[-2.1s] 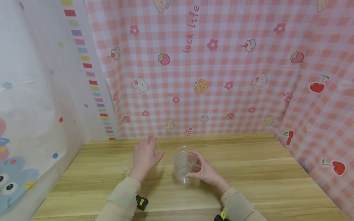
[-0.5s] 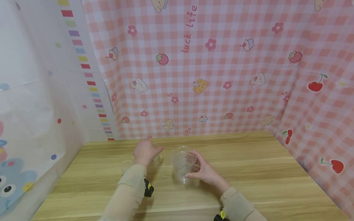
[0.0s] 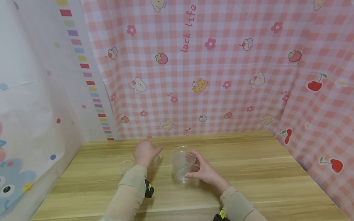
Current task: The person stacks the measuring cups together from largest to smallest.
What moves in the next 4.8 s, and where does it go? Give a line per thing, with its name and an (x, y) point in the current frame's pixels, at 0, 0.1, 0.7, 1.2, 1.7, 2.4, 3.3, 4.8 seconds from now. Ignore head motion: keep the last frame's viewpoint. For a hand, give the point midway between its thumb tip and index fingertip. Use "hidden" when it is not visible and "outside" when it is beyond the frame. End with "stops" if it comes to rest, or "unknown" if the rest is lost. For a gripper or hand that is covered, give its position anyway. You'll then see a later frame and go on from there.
medium clear measuring cup: (155, 156) (155, 156) (155, 156) (155, 154) (155, 153) (156, 152) (157, 148) (161, 141)
left hand: (158, 148) (158, 148) (157, 148) (156, 147) (157, 148) (158, 147) (158, 142) (162, 137)

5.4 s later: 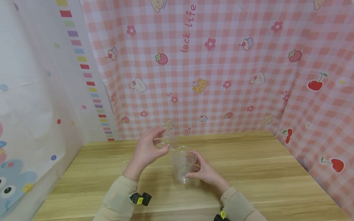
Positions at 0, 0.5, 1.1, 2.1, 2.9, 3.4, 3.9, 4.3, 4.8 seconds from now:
medium clear measuring cup: (167, 139) (174, 145) (179, 151) (183, 157) (186, 160) (186, 162) (186, 164) stops
left hand: (168, 137) (176, 141) (181, 146) (185, 151) (185, 154) (186, 156) stops

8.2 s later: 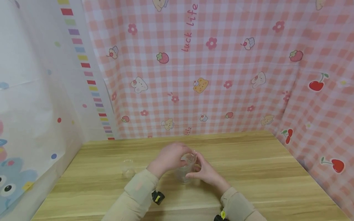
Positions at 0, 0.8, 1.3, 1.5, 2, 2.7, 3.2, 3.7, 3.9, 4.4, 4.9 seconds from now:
left hand: (189, 156) (188, 155) (184, 154) (181, 154) (174, 154) (167, 159) (160, 162) (152, 161) (149, 161) (141, 159) (134, 158)

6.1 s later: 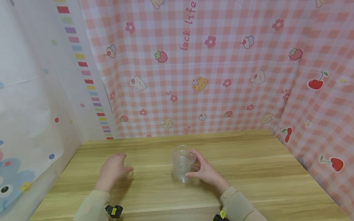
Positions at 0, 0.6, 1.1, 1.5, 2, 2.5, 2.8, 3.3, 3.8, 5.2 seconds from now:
small clear measuring cup: (128, 168) (129, 167) (129, 167) (130, 167) (132, 167) (137, 166) (140, 165) (145, 164) (149, 160) (159, 152)
left hand: (131, 160) (131, 161) (130, 161) (131, 161) (134, 161) (139, 160) (142, 160) (148, 160) (153, 157) (161, 148)

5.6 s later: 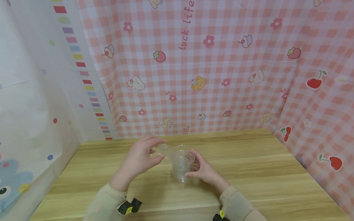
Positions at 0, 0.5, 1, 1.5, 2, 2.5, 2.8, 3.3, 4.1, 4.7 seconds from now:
small clear measuring cup: (163, 151) (169, 151) (174, 153) (178, 155) (181, 157) (183, 159) (184, 159) (185, 160) (186, 162) (186, 164)
left hand: (165, 148) (171, 148) (175, 149) (180, 151) (181, 152) (183, 154) (183, 155) (183, 156) stops

